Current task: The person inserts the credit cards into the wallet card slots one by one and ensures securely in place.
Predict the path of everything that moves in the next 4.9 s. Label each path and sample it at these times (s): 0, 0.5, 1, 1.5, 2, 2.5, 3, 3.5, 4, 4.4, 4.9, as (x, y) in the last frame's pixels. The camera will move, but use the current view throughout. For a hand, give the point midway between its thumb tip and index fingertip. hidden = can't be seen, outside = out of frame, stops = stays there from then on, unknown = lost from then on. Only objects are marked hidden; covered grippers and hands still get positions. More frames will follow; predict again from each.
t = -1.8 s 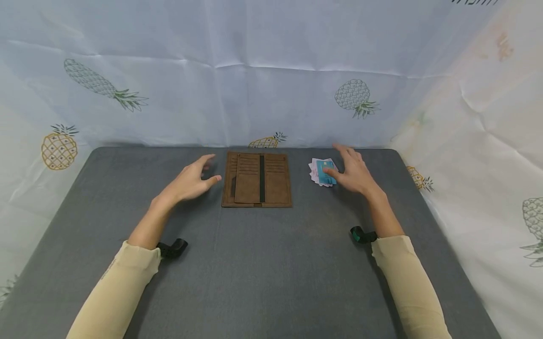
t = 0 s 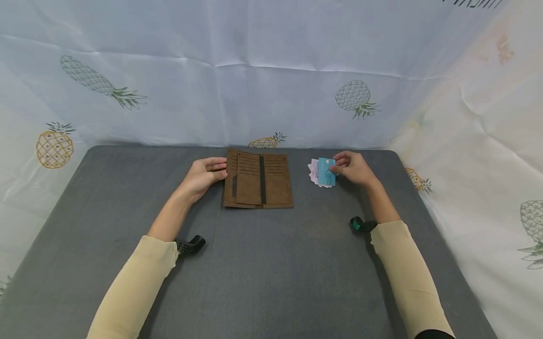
blue card: (327, 171) (313, 168) (298, 163) (290, 164) (283, 167) (283, 170) (283, 173) (283, 176) stops
right hand: (333, 164) (321, 157) (307, 152) (296, 151) (289, 155) (289, 159) (289, 164) (288, 171) (288, 174) stops

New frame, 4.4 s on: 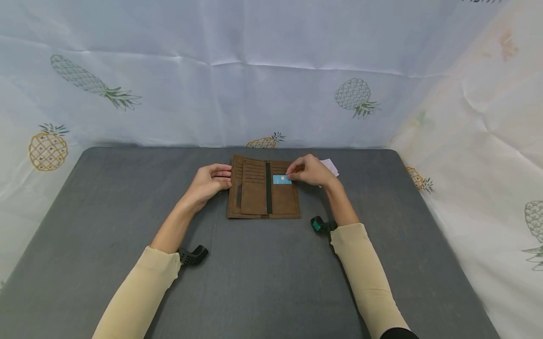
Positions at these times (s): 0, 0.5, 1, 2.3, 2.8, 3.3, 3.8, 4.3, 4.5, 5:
pink floral card: (330, 168) (330, 168) (330, 168) (330, 168) (330, 168) (322, 170) (320, 167) (298, 155) (288, 154) (265, 165)
right hand: (288, 177) (289, 178) (288, 178) (292, 173) (329, 168) (331, 174) (333, 162) (315, 147) (304, 146) (279, 155)

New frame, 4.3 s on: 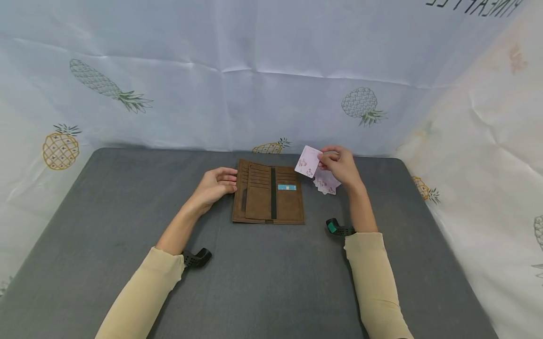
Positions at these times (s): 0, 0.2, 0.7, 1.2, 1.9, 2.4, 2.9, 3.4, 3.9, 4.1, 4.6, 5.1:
pink floral card: (309, 161) (298, 160) (274, 170) (268, 172) (263, 173) (262, 175) (260, 177) (259, 181) (259, 184) stops
right hand: (320, 153) (310, 153) (285, 161) (278, 163) (271, 167) (267, 170) (265, 174) (265, 179) (265, 183) stops

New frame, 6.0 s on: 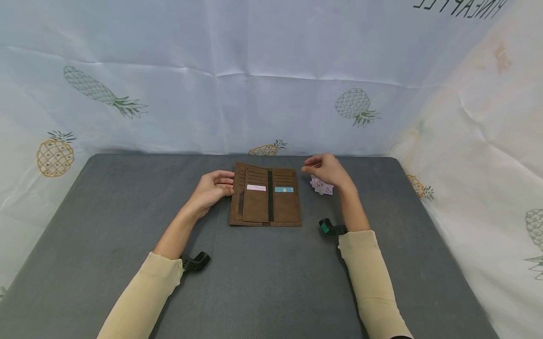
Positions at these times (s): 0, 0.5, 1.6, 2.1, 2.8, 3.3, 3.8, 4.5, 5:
pink floral card: (320, 183) (321, 178) (319, 171) (298, 167) (288, 171) (285, 172) (285, 173) stops
right hand: (304, 167) (329, 175) (327, 162) (307, 158) (296, 161) (293, 162) (293, 165) (293, 168) (291, 172)

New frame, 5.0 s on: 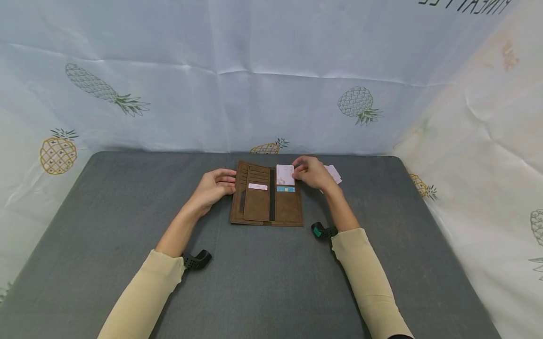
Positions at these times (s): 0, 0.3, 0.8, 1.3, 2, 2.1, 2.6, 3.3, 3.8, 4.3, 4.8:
pink floral card: (333, 174) (333, 174) (333, 174) (333, 174) (333, 174) (333, 174) (333, 174) (333, 174) (325, 178) stops
right hand: (292, 170) (292, 174) (291, 179) (293, 182) (294, 183) (293, 183) (294, 184) (316, 168) (326, 171) stops

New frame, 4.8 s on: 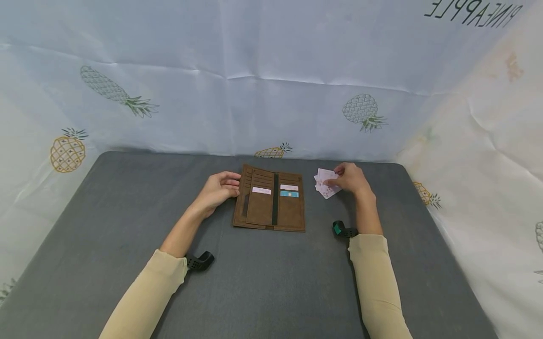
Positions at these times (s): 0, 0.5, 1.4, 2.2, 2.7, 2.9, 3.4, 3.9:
pink floral card: (327, 181) (324, 177) (298, 168) (278, 171) (271, 172) (268, 172) (264, 174) (264, 176)
right hand: (332, 178) (331, 173) (306, 158) (284, 161) (277, 163) (274, 163) (269, 166) (270, 171)

